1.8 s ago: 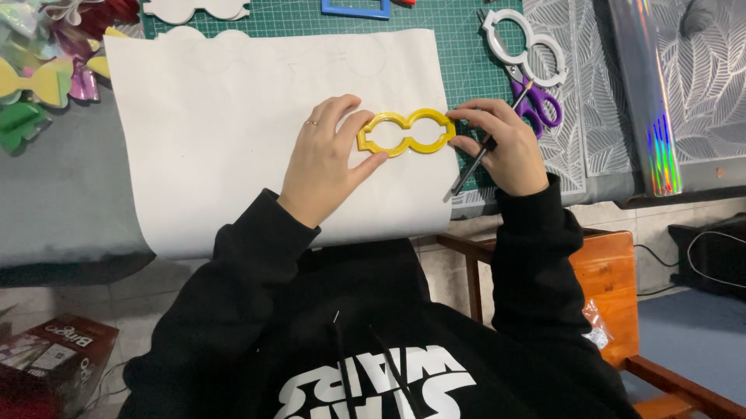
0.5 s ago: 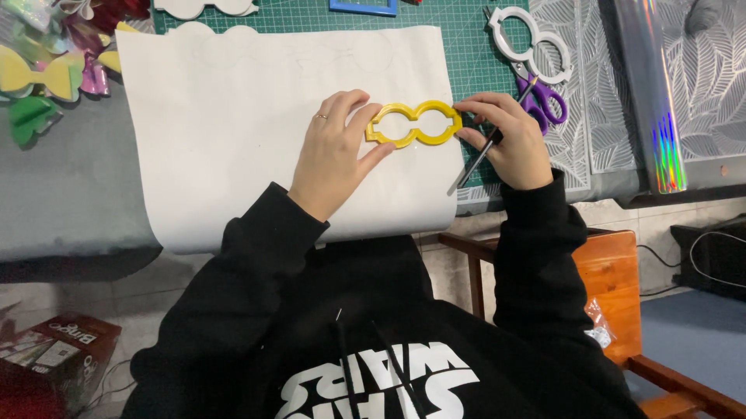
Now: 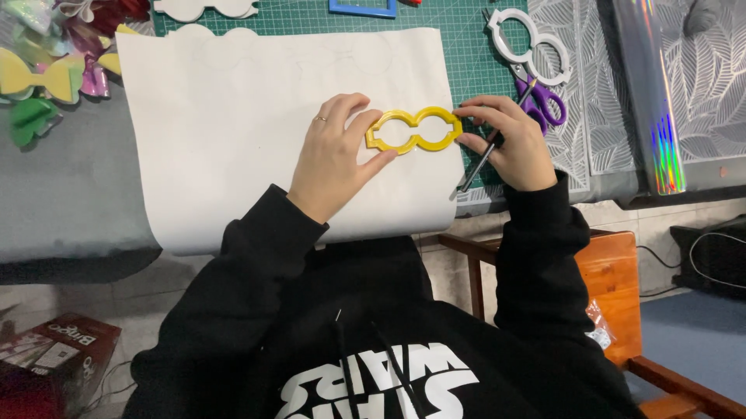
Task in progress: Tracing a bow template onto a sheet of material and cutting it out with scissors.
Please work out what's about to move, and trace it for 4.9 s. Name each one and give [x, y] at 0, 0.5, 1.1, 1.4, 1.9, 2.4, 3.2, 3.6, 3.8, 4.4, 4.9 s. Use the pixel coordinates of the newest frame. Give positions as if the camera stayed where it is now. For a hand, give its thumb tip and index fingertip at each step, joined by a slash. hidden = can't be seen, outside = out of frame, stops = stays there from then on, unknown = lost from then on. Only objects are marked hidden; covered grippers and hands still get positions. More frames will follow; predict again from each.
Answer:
yellow bow template: [414, 130] [415, 130] [415, 135] [416, 135] [401, 133] [396, 133] [407, 136] [414, 136] [415, 135] [409, 136] [406, 138]
black pencil: [498, 136] [498, 136] [542, 129] [512, 89] [458, 126] [452, 122] [466, 95] [470, 66] [474, 63] [468, 99] [462, 102]
left hand: [393, 156]/[373, 118] [393, 157]/[377, 118] [399, 157]/[394, 121] stops
right hand: [459, 142]/[460, 112] [458, 143]/[459, 113] [507, 102]/[490, 92] [458, 105]/[465, 93] [404, 126]/[425, 121] [398, 129]/[419, 123] [417, 119]/[434, 114] [427, 104]/[441, 96] [429, 100]/[445, 93] [417, 113]/[436, 107] [412, 116]/[428, 110]

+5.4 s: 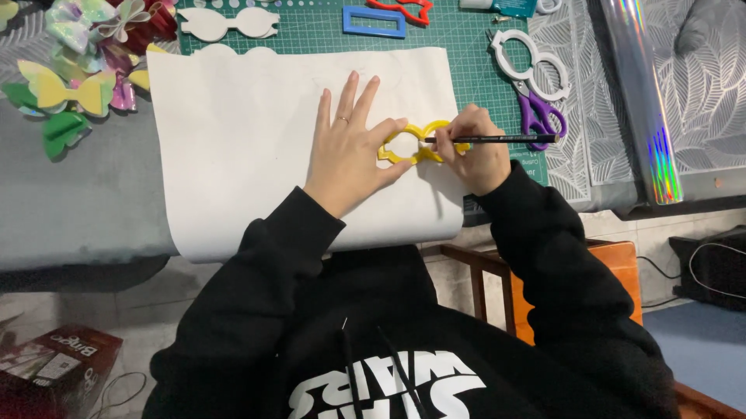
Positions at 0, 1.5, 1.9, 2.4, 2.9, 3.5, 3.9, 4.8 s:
yellow bow template: [421, 143] [423, 142] [423, 142] [423, 142] [423, 140] [422, 141] [416, 141] [554, 70]
black pencil: [490, 140] [529, 121] [530, 123] [511, 127] [519, 103] [519, 68] [481, 140] [622, 37]
left hand: [406, 166]/[402, 131] [407, 167]/[404, 130] [406, 165]/[403, 129] [408, 165]/[403, 129] [407, 165]/[403, 129] [406, 164]/[402, 129] [402, 168]/[396, 126] [180, 265]/[142, 245]
right hand: [437, 132]/[456, 131] [475, 117]/[493, 117] [480, 120]/[498, 120] [458, 126]/[475, 126] [467, 121]/[483, 118] [473, 103]/[487, 96] [452, 163]/[447, 118] [600, 73]/[622, 83]

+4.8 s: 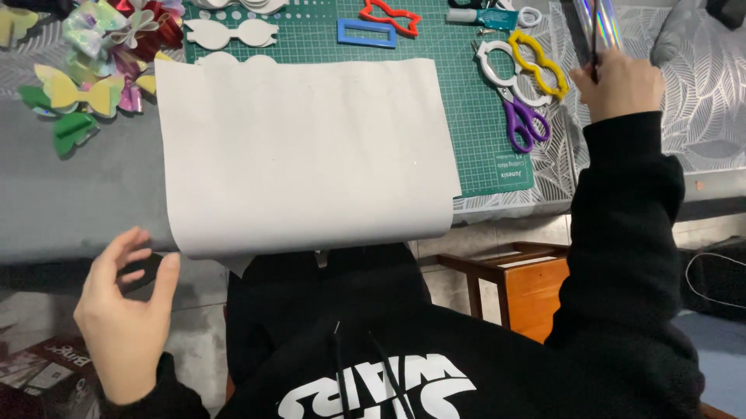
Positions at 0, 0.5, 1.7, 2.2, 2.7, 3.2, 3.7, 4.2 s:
black pencil: [596, 35] [578, 83] [578, 83] [578, 83] [578, 83] hidden hidden hidden
purple-handled scissors: [519, 113] [507, 116] [511, 226] [465, 314] [409, 304] [391, 280] [394, 280] [398, 282]
large white sheet of material: [307, 157] [303, 165] hidden [259, 164] [260, 173] [264, 182] [268, 183] [270, 184]
left hand: [172, 255]/[135, 236] [197, 179]/[158, 171] unknown
right hand: [578, 70]/[599, 80] [519, 125]/[519, 99] [481, 237]/[495, 233] [456, 330]/[470, 314] [412, 338]/[419, 317] [396, 317]/[405, 301] [405, 321]/[410, 304] [402, 322]/[416, 307]

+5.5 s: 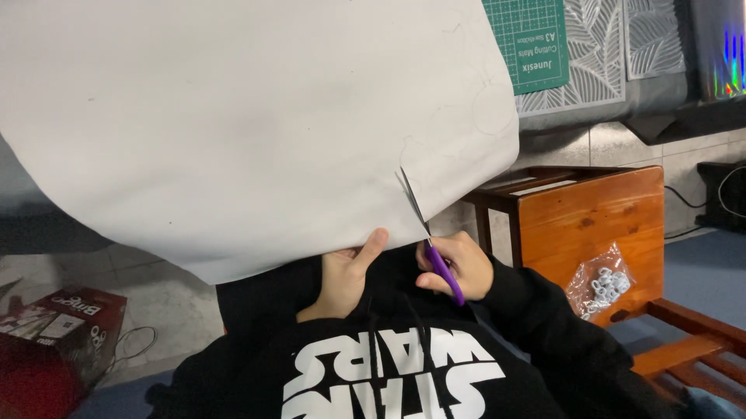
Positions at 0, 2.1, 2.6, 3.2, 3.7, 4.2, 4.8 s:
purple-handled scissors: [429, 240] [454, 230] [452, 226] [449, 218] [456, 212] [446, 208] [431, 199]
large white sheet of material: [274, 128] [303, 113] [320, 109] [328, 103] [332, 100] [335, 95] [342, 95]
left hand: [380, 234]/[381, 215] outside outside outside outside outside outside
right hand: [417, 285]/[431, 268] [446, 260]/[459, 248] [445, 264]/[442, 233] [433, 255]/[432, 220] [442, 250]/[443, 203] [424, 244]/[438, 224] [403, 232]/[409, 223]

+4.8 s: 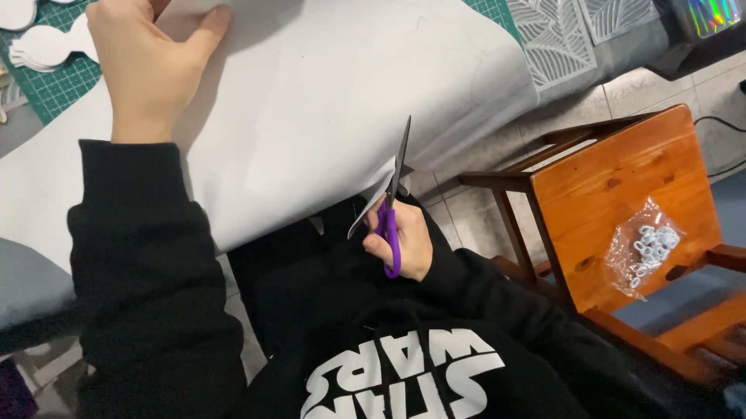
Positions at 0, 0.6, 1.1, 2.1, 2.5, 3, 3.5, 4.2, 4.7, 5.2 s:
purple-handled scissors: [390, 200] [471, 185] [463, 182] [440, 187] [440, 190] [446, 183] [450, 172] [452, 166] [438, 160] [433, 155]
large white sheet of material: [291, 116] [318, 118] [305, 129] [315, 155] [318, 157] [316, 158] [322, 156] [319, 159] [306, 156] [302, 158]
left hand: [209, 23]/[198, 5] [201, 46]/[157, 5] [160, 115]/[120, 92] [378, 65]/outside [380, 74]/outside [378, 72]/[332, 20] [384, 79]/[359, 9] [376, 73]/[350, 24] [366, 66]/[327, 30] [373, 50]/[330, 37]
right hand: [364, 241]/[378, 228] [450, 235]/[454, 215] [439, 226]/[464, 194] [416, 236]/[429, 210] [415, 237]/[438, 217] [422, 234]/[448, 214] [422, 226]/[449, 173] [434, 221]/[461, 193] [412, 220]/[440, 196] [415, 213]/[426, 194]

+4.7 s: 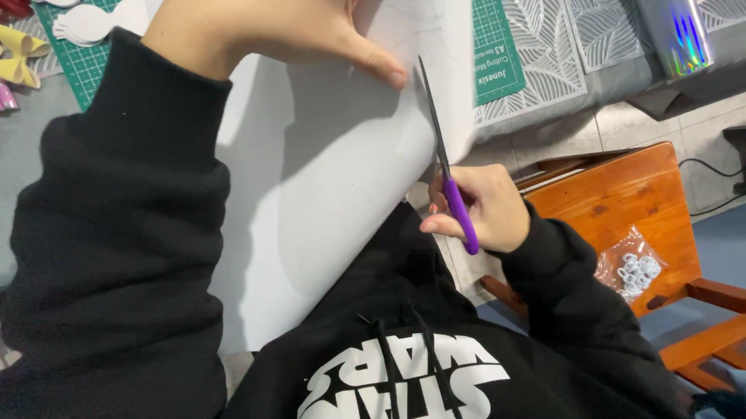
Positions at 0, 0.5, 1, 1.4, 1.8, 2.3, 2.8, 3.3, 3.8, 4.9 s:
purple-handled scissors: [448, 176] [445, 170] [447, 176] [439, 186] [435, 187] [451, 170] [519, 142] [531, 125] [522, 120] [467, 113]
large white sheet of material: [321, 163] [317, 164] [318, 156] [314, 168] [308, 177] [306, 180] [296, 188] [289, 187] [281, 183] [290, 174]
left hand: [387, 81]/[351, 45] [395, 67]/[354, 52] [395, 31]/[353, 22] [388, 27]/[361, 33] [374, 35]/[357, 40] [377, 33]/[359, 41] [379, 45]/[373, 31] [387, 45]/[391, 26] [392, 44]/[393, 31] [286, 86]/[305, 16]
right hand: [420, 232]/[447, 210] [425, 225]/[434, 208] [434, 227]/[429, 214] [450, 247]/[414, 221] [456, 248]/[417, 230] [458, 223]/[454, 207] [539, 219]/[566, 167] [574, 209]/[561, 154] [560, 203]/[580, 146] [515, 192]/[524, 138]

